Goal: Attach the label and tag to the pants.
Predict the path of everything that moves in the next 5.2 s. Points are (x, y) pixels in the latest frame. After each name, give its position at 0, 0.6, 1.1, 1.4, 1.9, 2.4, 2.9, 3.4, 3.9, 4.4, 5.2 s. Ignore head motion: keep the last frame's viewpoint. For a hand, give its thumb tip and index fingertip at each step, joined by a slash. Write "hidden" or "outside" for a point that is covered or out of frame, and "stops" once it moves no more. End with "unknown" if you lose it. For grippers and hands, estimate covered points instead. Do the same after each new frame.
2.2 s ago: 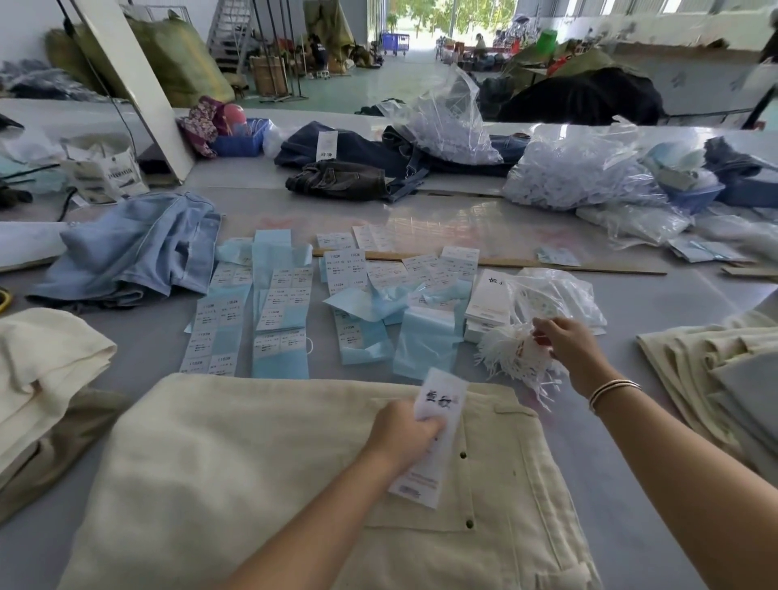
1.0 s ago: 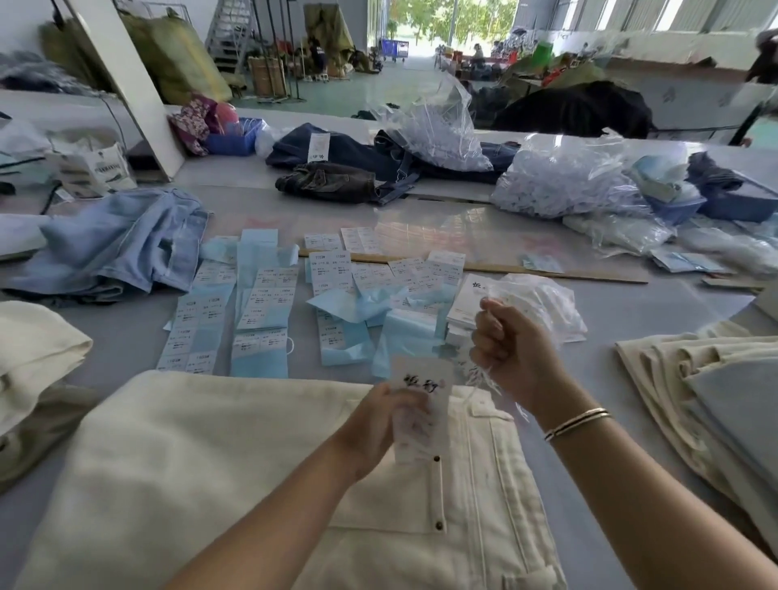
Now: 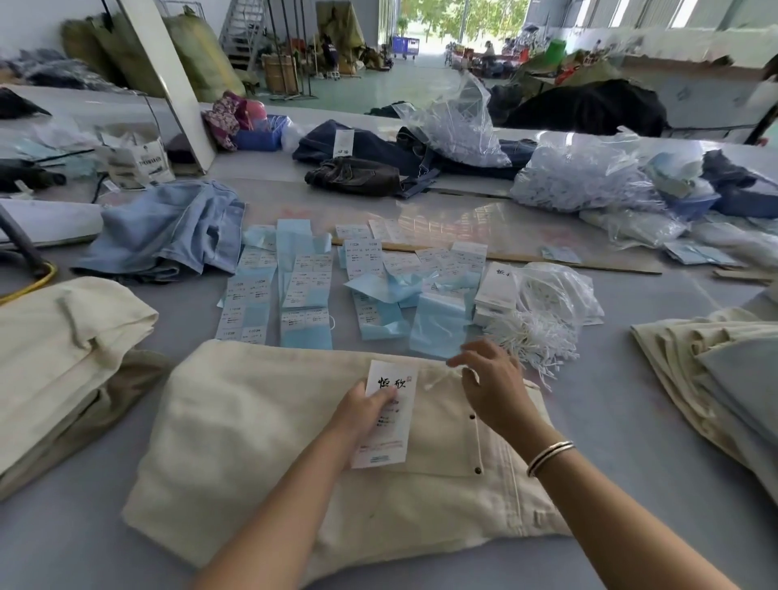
white hang tag: (387, 415) (391, 423) (388, 435) (385, 437) (387, 437) (388, 443) (393, 442) (374, 441) (402, 431) (439, 448) (481, 429)
white tag string: (445, 372) (457, 374) (422, 369) (422, 378) (419, 379) (408, 387) (408, 386) (394, 385) (429, 360) (476, 370) (517, 384)
left hand: (395, 387)/(392, 389) (399, 395)/(390, 357) (398, 402)/(391, 369) (398, 405)/(394, 369) (396, 384)/(405, 372) (397, 388)/(402, 381) (397, 388)/(397, 389) (376, 381)/(382, 382) (400, 353)/(400, 360) (476, 354)/(475, 360) (508, 366)/(501, 368)
right hand: (464, 371)/(448, 361) (458, 373)/(463, 373) (420, 374)/(414, 379) (410, 382)/(400, 385) (408, 384)/(398, 384) (404, 395)/(407, 404) (406, 397)/(414, 406) (409, 389)/(407, 371) (461, 367)/(450, 367) (481, 374)/(472, 378) (520, 389)/(519, 394)

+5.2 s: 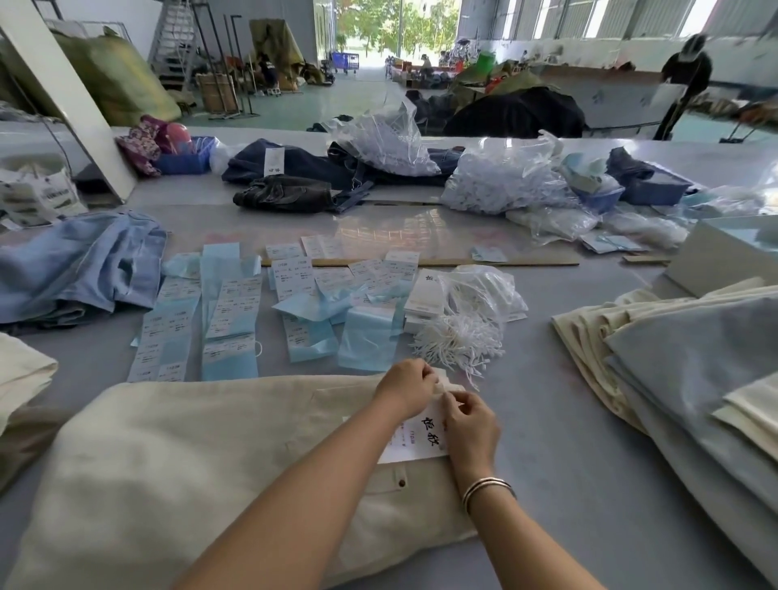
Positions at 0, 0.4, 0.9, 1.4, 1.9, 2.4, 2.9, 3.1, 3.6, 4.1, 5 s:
white hang tag: (411, 438) (405, 439) (409, 442) (417, 427) (410, 447) (421, 452) stops
white tag string: (442, 388) (444, 389) (448, 386) (449, 381) (433, 388) (435, 393) (430, 394) stops
left hand: (433, 371)/(429, 374) (441, 378)/(440, 380) (448, 381)/(447, 378) (417, 352)/(424, 354) (424, 402)/(429, 387) (426, 404)/(425, 395) (425, 403)/(421, 395) (428, 404)/(422, 395) (430, 401)/(423, 396) (429, 402)/(424, 400) (425, 402)/(420, 395)
right hand: (444, 393)/(442, 398) (441, 390)/(436, 398) (443, 389)/(437, 395) (489, 407)/(483, 380) (451, 380)/(440, 367) (442, 396)/(452, 376) (438, 398)/(449, 380) (438, 400)/(448, 381) (434, 398)/(446, 391) (435, 398)/(447, 396) (429, 397)/(435, 396)

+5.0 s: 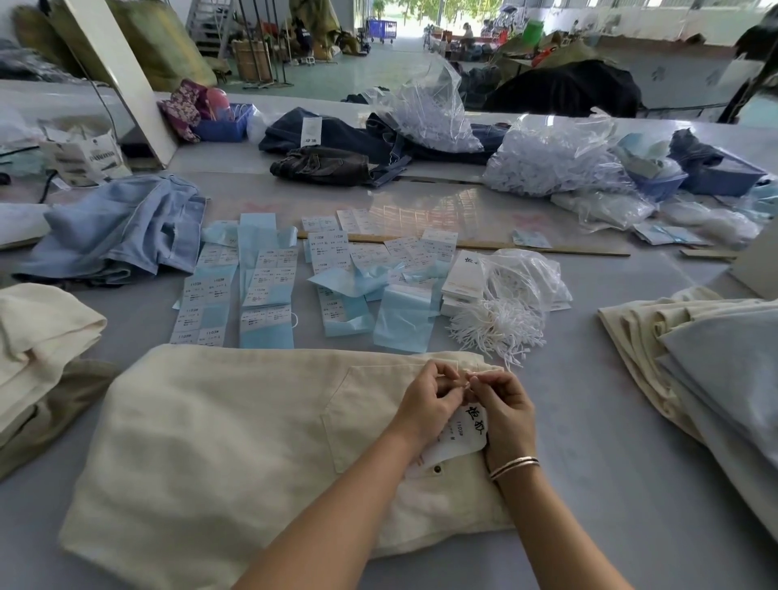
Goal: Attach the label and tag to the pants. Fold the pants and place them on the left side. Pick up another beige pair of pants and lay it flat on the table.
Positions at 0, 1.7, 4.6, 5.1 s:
white hang tag: (455, 437) (432, 403) hidden hidden
white tag string: (468, 382) (493, 401) hidden hidden
left hand: (462, 387)/(458, 380) (138, 400)/(107, 385) unknown
right hand: (468, 382)/(477, 382) (494, 385)/(483, 379) unknown

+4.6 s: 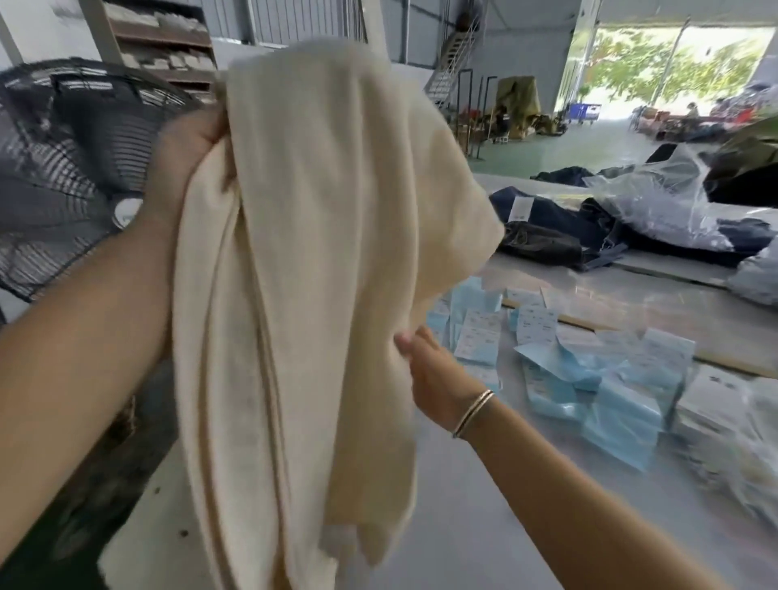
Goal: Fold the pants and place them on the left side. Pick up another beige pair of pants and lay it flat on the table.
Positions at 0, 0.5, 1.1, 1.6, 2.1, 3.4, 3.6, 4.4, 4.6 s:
beige pants: hidden hidden (599, 482) (537, 502) (532, 507) (573, 558) (590, 531) (578, 549) (541, 559)

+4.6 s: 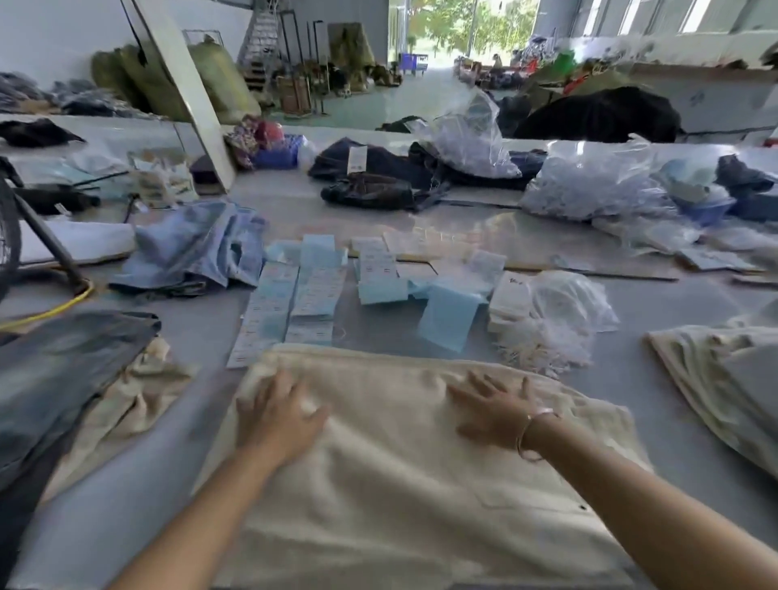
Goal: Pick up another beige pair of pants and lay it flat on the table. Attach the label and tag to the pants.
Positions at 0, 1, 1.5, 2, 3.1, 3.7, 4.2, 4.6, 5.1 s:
beige pants: (407, 468) (376, 466) (380, 465) (377, 465) (379, 470) (373, 473) (368, 473) (405, 466) (406, 446)
left hand: (323, 401)/(299, 372) (409, 415)/(425, 416) (375, 419)/(416, 418) (389, 422)/(415, 417) (394, 445)/(420, 442) (416, 446)/(426, 448) (420, 478)/(442, 455) (428, 409)/(428, 385) (453, 424)/(440, 381)
right hand: (455, 420)/(447, 377) (401, 431)/(405, 412) (437, 406)/(419, 409) (479, 422)/(488, 395) (464, 432)/(464, 451) (419, 444)/(439, 452) (476, 427)/(464, 427) (586, 385)/(546, 401) (586, 341)/(576, 337)

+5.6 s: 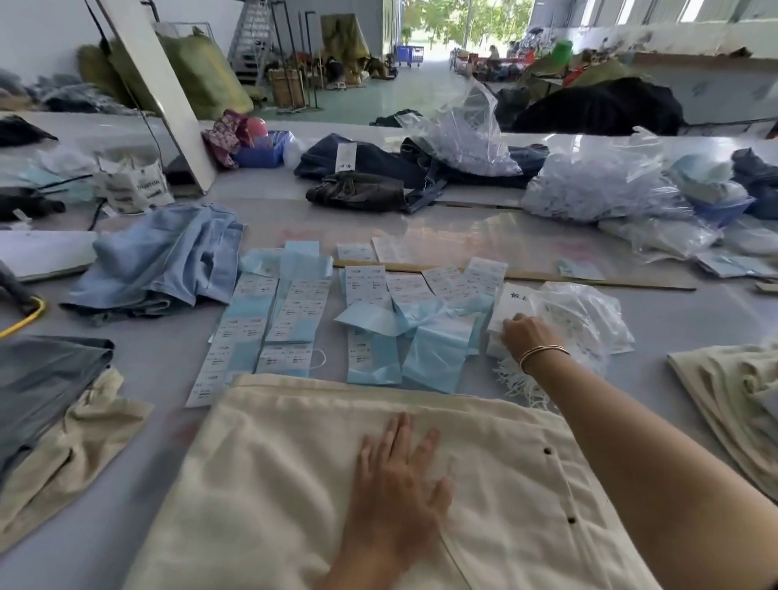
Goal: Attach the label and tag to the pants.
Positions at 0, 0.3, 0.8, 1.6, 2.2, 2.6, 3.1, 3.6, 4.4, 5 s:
white hang tag: (513, 307) (513, 308) (515, 312) (379, 426) (383, 436) (381, 430) (361, 405) (408, 469) (398, 468) (406, 457)
small white sticker label: hidden hidden hidden (358, 350) (358, 350) (354, 347) (424, 294) (434, 427) (400, 482) (410, 464)
left hand: (450, 482)/(438, 447) (448, 484)/(435, 448) (455, 481)/(440, 444) (370, 392)/(373, 391) (373, 413)/(375, 411) (372, 411)/(376, 404) (345, 380)/(359, 383) (390, 440)/(404, 445) (407, 443)/(405, 438) (399, 432)/(396, 434)
right hand: (516, 324)/(512, 327) (517, 321)/(515, 327) (531, 299)/(531, 309) (401, 357)/(397, 357) (358, 365)/(364, 365) (363, 364)/(371, 359) (438, 313)/(436, 312) (455, 448)/(447, 431) (396, 516)/(396, 475) (576, 406)/(572, 405)

